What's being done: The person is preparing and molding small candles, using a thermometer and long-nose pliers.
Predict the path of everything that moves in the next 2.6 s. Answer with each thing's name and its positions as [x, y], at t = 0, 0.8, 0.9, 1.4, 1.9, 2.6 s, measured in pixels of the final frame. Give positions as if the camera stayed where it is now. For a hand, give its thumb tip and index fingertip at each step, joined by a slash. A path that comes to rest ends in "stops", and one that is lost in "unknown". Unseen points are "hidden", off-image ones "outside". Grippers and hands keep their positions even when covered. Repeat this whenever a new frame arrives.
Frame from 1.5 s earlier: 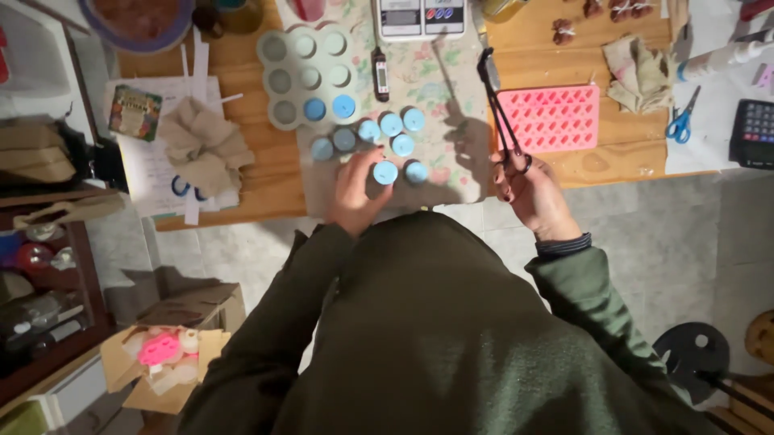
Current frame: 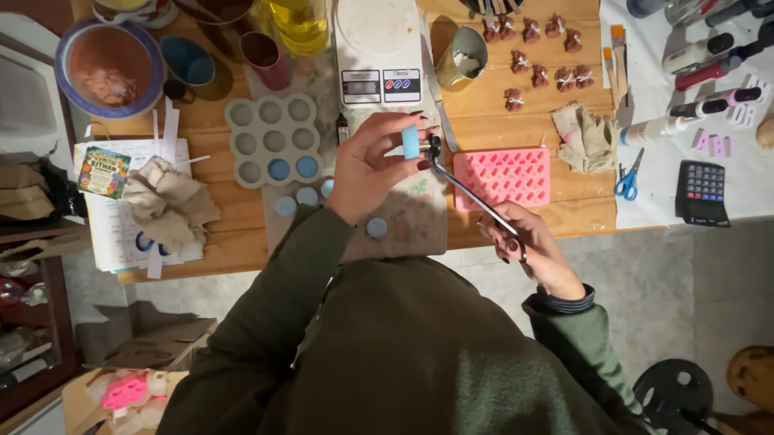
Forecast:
small light blue candle: [410, 141] [409, 146] [408, 146] [408, 145] [409, 148] [394, 142]
black long-handled wick trimmer: [476, 201] [472, 201] [472, 202] [471, 201] [470, 202] [460, 191]
right hand: [508, 249]/[487, 221] [500, 246]/[480, 226] [501, 246]/[481, 226] [496, 243]/[483, 226] [499, 245]/[485, 230] [491, 231]/[473, 221]

